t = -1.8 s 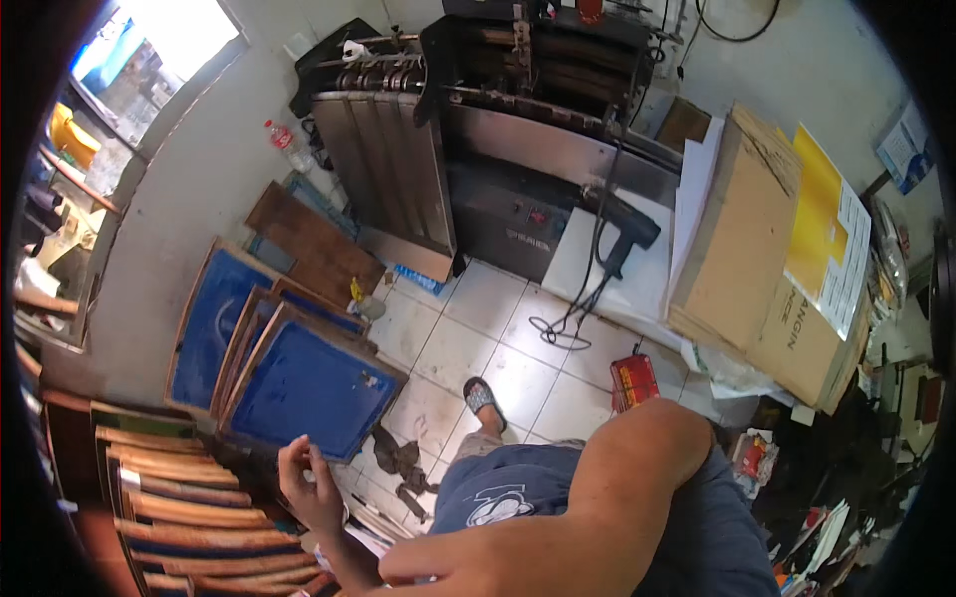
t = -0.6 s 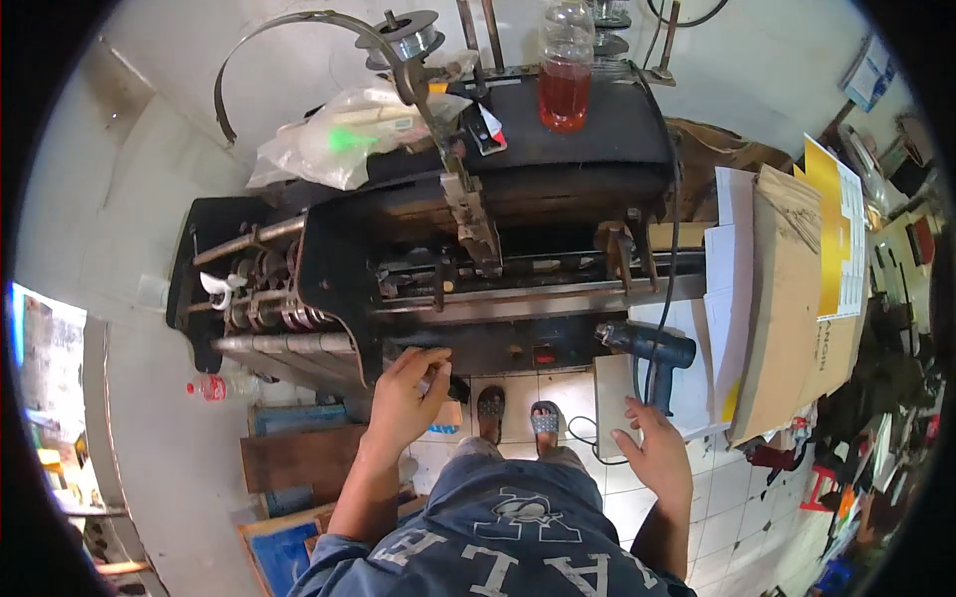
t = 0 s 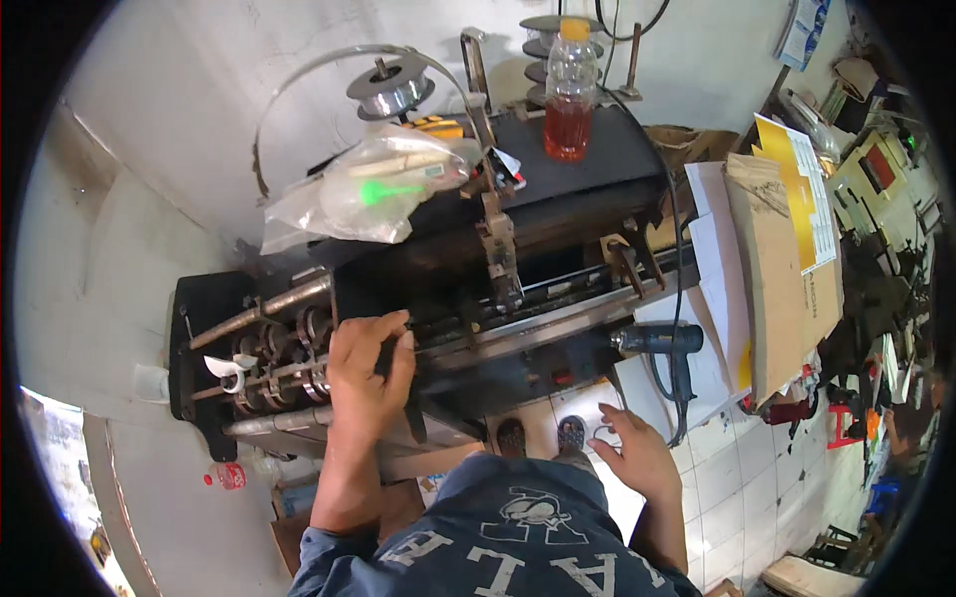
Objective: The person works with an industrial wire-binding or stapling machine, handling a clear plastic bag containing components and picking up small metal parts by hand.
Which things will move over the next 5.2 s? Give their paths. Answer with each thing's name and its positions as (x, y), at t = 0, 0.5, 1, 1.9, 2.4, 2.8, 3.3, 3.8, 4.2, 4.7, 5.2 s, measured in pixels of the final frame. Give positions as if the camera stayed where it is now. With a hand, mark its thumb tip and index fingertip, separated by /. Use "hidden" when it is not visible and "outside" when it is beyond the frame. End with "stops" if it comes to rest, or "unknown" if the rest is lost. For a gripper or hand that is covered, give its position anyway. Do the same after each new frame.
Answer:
clear plastic bag of components: (369, 187) (369, 187) (383, 189) (379, 167) (410, 176) (418, 170) (402, 176) (354, 188) (340, 193) (339, 204) (339, 204)
left hand: (403, 338)/(400, 315) (391, 265)/(363, 178) (357, 241)/(327, 161) (328, 240)/(319, 240) (268, 229)/(277, 201) (351, 204)/(358, 189) (353, 193)/(348, 171) (328, 186)/(339, 166) (303, 178)/(309, 162) (242, 216)/(244, 198) (208, 312)/(202, 294)
right hand: (596, 443)/(607, 407) (625, 448)/(643, 415) (671, 391)/(677, 352) (369, 268)/(342, 176) (378, 246)/(373, 221) (375, 220)/(393, 190) (352, 249)/(354, 225) (285, 259)/(278, 236) (255, 244)/(248, 205) (398, 393)/(375, 371) (574, 417)/(576, 401)

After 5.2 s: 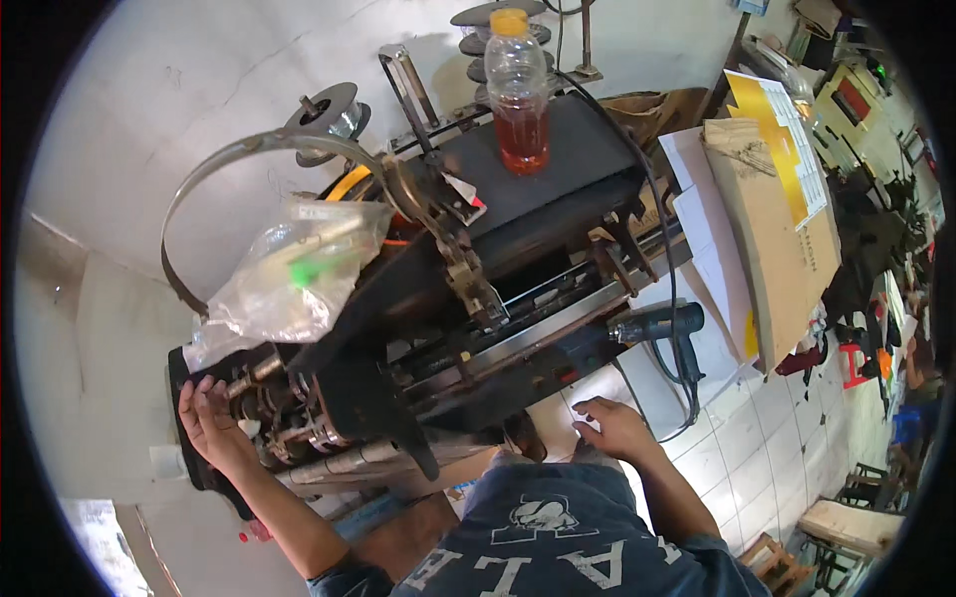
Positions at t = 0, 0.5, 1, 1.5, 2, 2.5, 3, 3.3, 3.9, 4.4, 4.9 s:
left hand: (199, 400)/(189, 382) (369, 467)/(342, 449) (395, 465)/(372, 444) (401, 473)/(384, 452) (412, 474)/(402, 456) (424, 474)/(411, 454) (437, 468)/(425, 450) (440, 467)/(427, 450) (444, 465)/(433, 448) (449, 467)/(437, 451) (451, 471)/(441, 456)
right hand: (580, 427)/(580, 409) (657, 470)/(662, 449) stops

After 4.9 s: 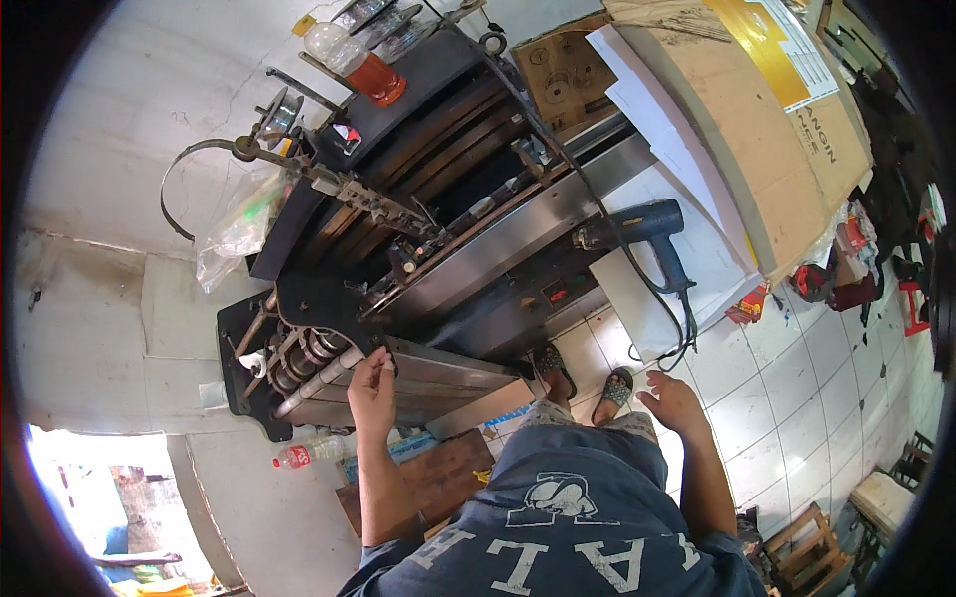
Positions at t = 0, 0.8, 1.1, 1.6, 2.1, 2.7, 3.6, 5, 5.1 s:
left hand: (387, 365)/(383, 352) (387, 368)/(382, 354) (389, 367)/(384, 353) (409, 294)/(401, 281) (433, 258)/(425, 244) (433, 256)/(425, 251) (435, 258)/(416, 248) (473, 355)/(471, 329) (487, 365)/(487, 341)
right hand: (642, 396)/(651, 375) (638, 396)/(648, 375) (638, 397)/(648, 375) (588, 366)/(594, 359) (446, 243)/(447, 254) (439, 239)/(445, 253) (442, 255)/(457, 250) (500, 353)/(503, 327) (510, 359)/(511, 340)

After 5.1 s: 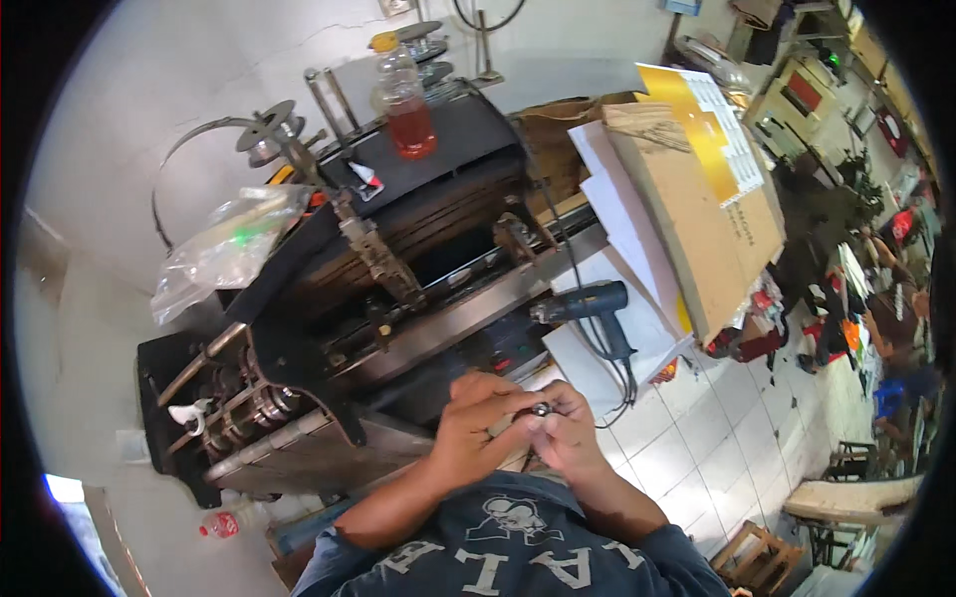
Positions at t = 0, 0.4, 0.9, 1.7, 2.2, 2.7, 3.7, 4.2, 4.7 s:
clear plastic bag of components: (229, 249) (229, 249) (229, 249) (229, 249) (235, 244) (197, 279) (183, 318) (194, 366) (291, 263)
small metal fitting: (541, 409) (528, 451) (544, 420) (378, 335) (394, 337) (402, 339) (392, 326) hidden hidden
thin metal hex key: (488, 434) (490, 466) hidden hidden hidden hidden hidden hidden hidden
left hand: (530, 424)/(533, 402) (523, 464)/(523, 439) (274, 371)/(257, 354) (209, 288)/(181, 247) (180, 272)/(185, 258) (147, 298)/(154, 287) (156, 339)/(155, 328) (169, 360)/(157, 349) (225, 317)/(213, 297)
right hand: (543, 417)/(539, 401) (540, 456)/(529, 449) (547, 426)/(543, 416) (389, 352)/(386, 339) (399, 346)/(397, 334) (408, 349)/(407, 334) (393, 337)/(386, 323) (336, 366)/(316, 357) (336, 246)/(334, 225)

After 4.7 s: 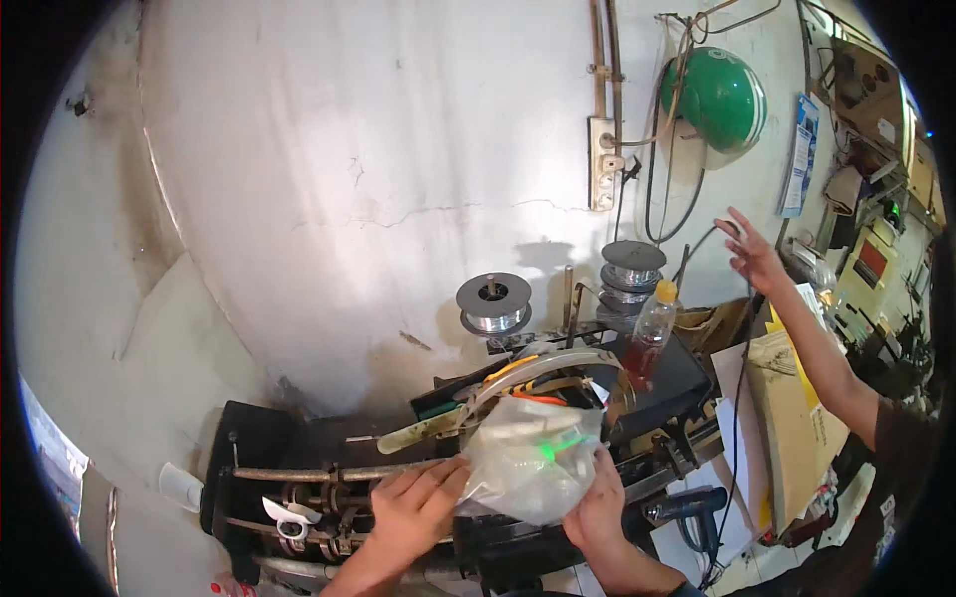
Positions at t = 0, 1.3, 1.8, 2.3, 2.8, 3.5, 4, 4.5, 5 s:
clear plastic bag of components: (530, 458) (449, 422) (449, 422) (449, 422) (449, 422) (474, 436) (496, 437) (554, 441) (640, 508)
left hand: (458, 491)/(462, 476) outside outside outside outside/(647, 596) (405, 482)/(404, 474) (466, 531)/(461, 524) (454, 492)/(450, 485) (433, 470)/(432, 457)
right hand: (588, 460)/(575, 436) outside/(656, 589) outside outside outside (596, 526)/(600, 518) (497, 489)/(482, 445) (531, 468)/(548, 465) (694, 517)/(714, 499)

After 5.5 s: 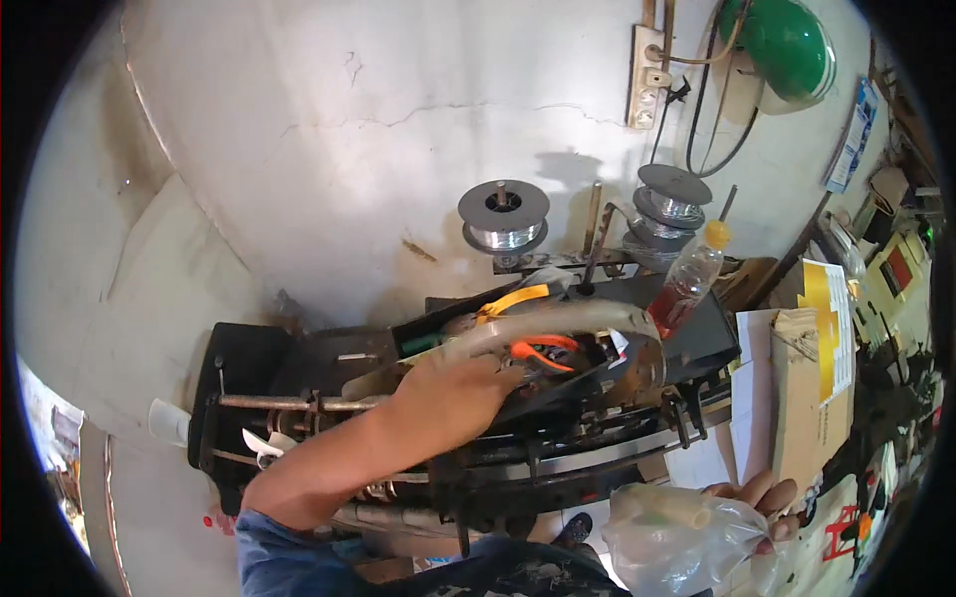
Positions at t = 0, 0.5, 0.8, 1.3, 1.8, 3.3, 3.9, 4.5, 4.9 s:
clear plastic bag of components: (683, 540) (686, 533) (688, 526) (706, 532) (723, 520) (586, 497) (583, 445) (553, 438) (543, 422)
left hand: (512, 393)/(524, 371) (513, 386)/(553, 348) (480, 380)/(511, 345) (447, 383)/(481, 367) (463, 397)/(475, 369) (499, 571)/(510, 518) (484, 496)/(475, 463) (449, 398)/(437, 404) (433, 403)/(429, 382)
right hand: (763, 555)/(777, 535) (750, 533)/(756, 518) (738, 536)/(758, 518) (748, 555)/(771, 538) (749, 539)/(764, 524) (656, 566)/(668, 531) (630, 521)/(649, 484) (573, 513)/(607, 508) (550, 486)/(576, 491)

